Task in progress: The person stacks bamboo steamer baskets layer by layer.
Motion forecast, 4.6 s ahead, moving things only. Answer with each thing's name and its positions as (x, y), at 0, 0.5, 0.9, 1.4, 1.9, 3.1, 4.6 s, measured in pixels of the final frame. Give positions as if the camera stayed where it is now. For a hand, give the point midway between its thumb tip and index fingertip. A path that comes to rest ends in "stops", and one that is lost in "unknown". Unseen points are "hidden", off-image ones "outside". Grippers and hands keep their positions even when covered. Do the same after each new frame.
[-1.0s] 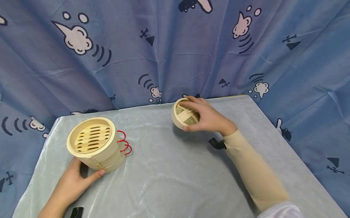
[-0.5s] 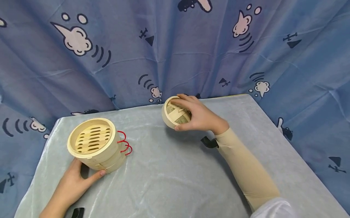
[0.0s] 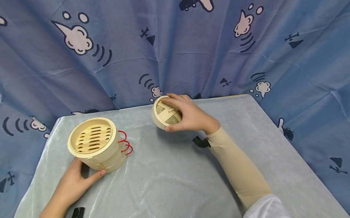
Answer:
woven bamboo steamer lid: (167, 113) (155, 116) (141, 117) (124, 122) (104, 128) (83, 134) (83, 134)
right hand: (169, 114) (157, 116) (144, 117) (126, 122) (105, 130) (85, 136) (85, 136)

